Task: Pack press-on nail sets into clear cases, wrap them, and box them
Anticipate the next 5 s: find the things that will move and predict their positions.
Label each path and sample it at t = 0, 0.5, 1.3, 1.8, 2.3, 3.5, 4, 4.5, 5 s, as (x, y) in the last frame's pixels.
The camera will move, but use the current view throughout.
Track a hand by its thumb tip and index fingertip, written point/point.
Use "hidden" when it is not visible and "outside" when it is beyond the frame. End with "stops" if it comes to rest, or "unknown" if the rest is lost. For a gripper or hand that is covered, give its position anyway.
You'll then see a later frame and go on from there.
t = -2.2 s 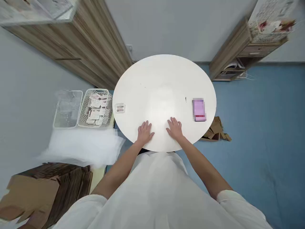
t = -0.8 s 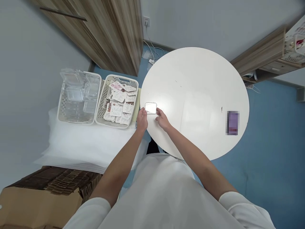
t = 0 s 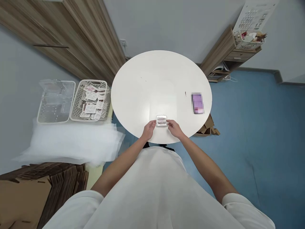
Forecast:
clear plastic case with press-on nails: (162, 121) (164, 125) (161, 126) (161, 130) (159, 129) (158, 125) (156, 123) stops
white foam wrapping sheet: (163, 113) (163, 113) (162, 119) (161, 121) (161, 119) (159, 118) (157, 116) stops
left hand: (154, 123)/(156, 121) (162, 131)/(160, 125) (158, 137)/(161, 129) (156, 135)/(159, 132) (156, 127)/(156, 128) (154, 123)/(154, 123) (152, 121)/(151, 121) (152, 125)/(157, 124) (154, 134)/(156, 128)
right hand: (170, 127)/(166, 121) (169, 133)/(167, 125) (165, 132)/(163, 130) (166, 137)/(163, 132) (164, 127)/(162, 126) (163, 123)/(162, 121) (163, 120)/(161, 119) (158, 131)/(156, 126) (157, 134)/(156, 129)

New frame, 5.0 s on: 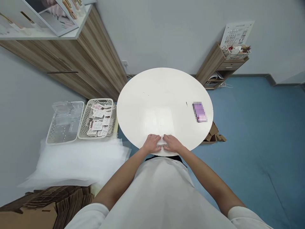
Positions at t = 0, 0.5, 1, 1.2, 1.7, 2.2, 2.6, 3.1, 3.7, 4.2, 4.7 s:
left hand: (160, 146)/(162, 139) (155, 134)/(156, 130) (150, 131)/(149, 131) (151, 130)/(149, 124) (158, 140)/(160, 132) (155, 131)/(155, 129) (151, 129)/(148, 124) (160, 140)/(162, 130) (166, 145)/(167, 133) (160, 143)/(156, 133) (151, 135)/(146, 134)
right hand: (164, 146)/(163, 141) (164, 131)/(163, 128) (170, 130)/(166, 126) (172, 132)/(167, 127) (165, 141)/(164, 136) (167, 129)/(166, 127) (171, 128)/(174, 123) (169, 130)/(171, 129) (170, 133)/(168, 131) (168, 137)/(168, 129) (163, 140)/(162, 132)

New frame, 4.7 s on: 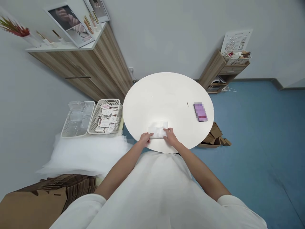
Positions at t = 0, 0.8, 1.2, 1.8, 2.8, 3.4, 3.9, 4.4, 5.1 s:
clear plastic case with press-on nails: hidden hidden hidden hidden (163, 129) (161, 128) (136, 118) (129, 113) (129, 113)
white foam wrapping sheet: (158, 130) (163, 127) (162, 127) (163, 128) (163, 129) (161, 128) (136, 118) (129, 113) (128, 114)
left hand: (153, 133)/(149, 132) (164, 138)/(164, 133) (161, 138)/(163, 134) (162, 141)/(165, 131) (162, 131)/(159, 126) (158, 133)/(155, 129) (134, 123)/(132, 120) (128, 119)/(126, 115) (129, 124)/(125, 120)
right hand: (165, 137)/(164, 130) (166, 135)/(164, 130) (166, 134)/(164, 130) (166, 140)/(162, 131) (168, 131)/(170, 129) (165, 130)/(165, 128) (141, 121)/(141, 119) (134, 116)/(135, 115) (139, 122)/(141, 120)

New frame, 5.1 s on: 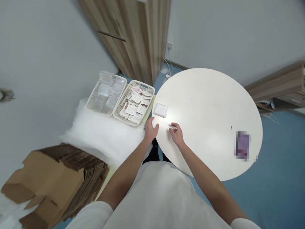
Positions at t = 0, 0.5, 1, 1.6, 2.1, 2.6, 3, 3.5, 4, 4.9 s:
brown cardboard mailer box: (44, 186) (44, 186) (41, 194) (32, 195) (26, 198) (40, 194) (101, 174) (187, 142) (198, 144) (201, 138)
left hand: (157, 125)/(155, 118) (136, 169)/(133, 160) (73, 201)/(64, 197) (68, 203)/(71, 195) (49, 215)/(61, 202) (67, 213)/(75, 200) (119, 192)/(124, 182) (162, 154)/(153, 144) (175, 145)/(174, 145) (181, 150)/(186, 150)
right hand: (171, 129)/(171, 124) (145, 154)/(145, 150) (84, 175)/(76, 169) (62, 176)/(64, 171) (75, 199)/(81, 184) (64, 191)/(72, 174) (125, 176)/(127, 159) (206, 158)/(205, 147) (219, 159)/(215, 154) (214, 146)/(216, 139)

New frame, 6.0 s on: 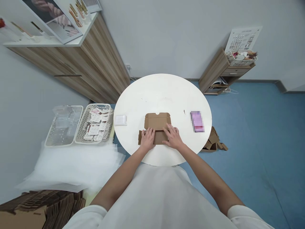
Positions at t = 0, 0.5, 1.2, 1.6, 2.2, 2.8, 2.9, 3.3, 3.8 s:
left hand: (154, 144)/(156, 130) (144, 146)/(136, 135) (147, 139)/(145, 136) (145, 140)/(145, 137) (152, 147)/(146, 131) (154, 149)/(149, 130) (155, 149)/(150, 130) (157, 147)/(151, 130) (152, 146)/(148, 138)

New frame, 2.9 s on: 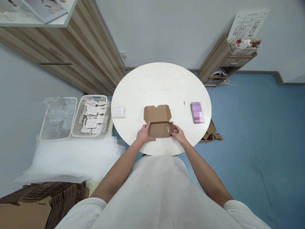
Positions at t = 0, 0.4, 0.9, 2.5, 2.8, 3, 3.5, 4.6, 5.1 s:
clear plastic case with press-on nails: (119, 112) (119, 112) (119, 112) (119, 112) (120, 113) (121, 113) (127, 118) (166, 126) (166, 125)
white foam wrapping sheet: (119, 112) (119, 112) (119, 112) (119, 112) (120, 113) (121, 113) (127, 118) (166, 126) (166, 125)
brown cardboard mailer box: (159, 122) (159, 121) (160, 121) (166, 116) stops
left hand: (155, 140)/(150, 122) (157, 138)/(151, 122) (152, 138)/(149, 130) (126, 124)/(120, 120) unknown
right hand: (172, 132)/(173, 125) (171, 130)/(170, 128) (171, 131)/(172, 130) (143, 126)/(144, 121) (128, 116)/(130, 116) (124, 113)/(128, 112) (130, 120)/(132, 117) (170, 132)/(169, 127) (180, 120)/(180, 116)

